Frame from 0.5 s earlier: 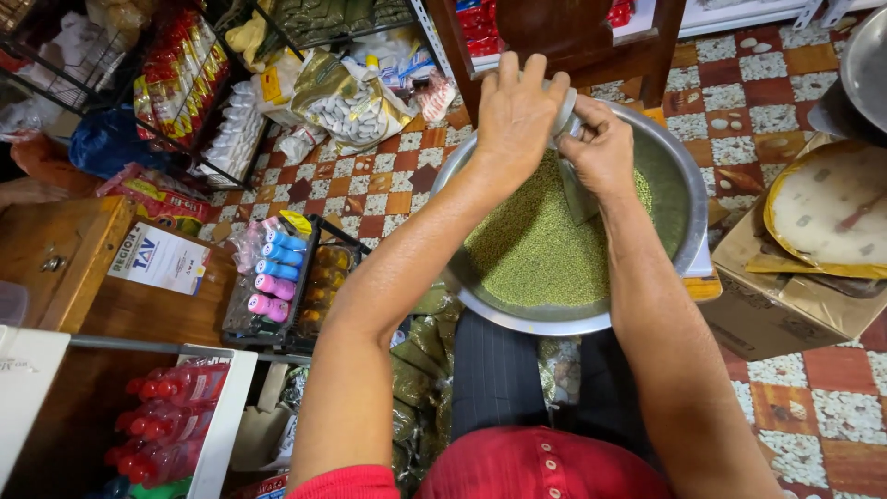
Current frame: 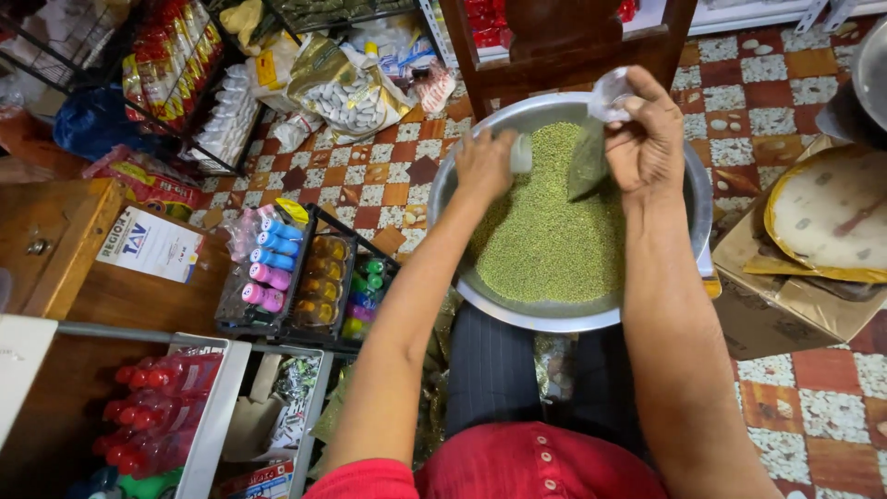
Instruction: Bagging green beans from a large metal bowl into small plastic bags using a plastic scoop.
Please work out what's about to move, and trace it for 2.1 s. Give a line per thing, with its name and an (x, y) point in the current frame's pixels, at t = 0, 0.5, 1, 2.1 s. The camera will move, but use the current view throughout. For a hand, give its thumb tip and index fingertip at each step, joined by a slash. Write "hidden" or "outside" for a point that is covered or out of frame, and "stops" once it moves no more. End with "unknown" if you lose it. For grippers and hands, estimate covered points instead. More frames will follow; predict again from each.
small translucent plastic scoop: (518, 152) (504, 176) stops
clear plastic bag of green beans: (592, 146) (592, 148) (586, 172) (588, 189)
left hand: (497, 177)/(515, 135) (610, 189)/(603, 134) (591, 156)/(602, 153) (585, 217)/(606, 184)
right hand: (623, 103)/(632, 75) (618, 103)/(625, 73) (620, 102)/(625, 73) (615, 154)/(632, 153)

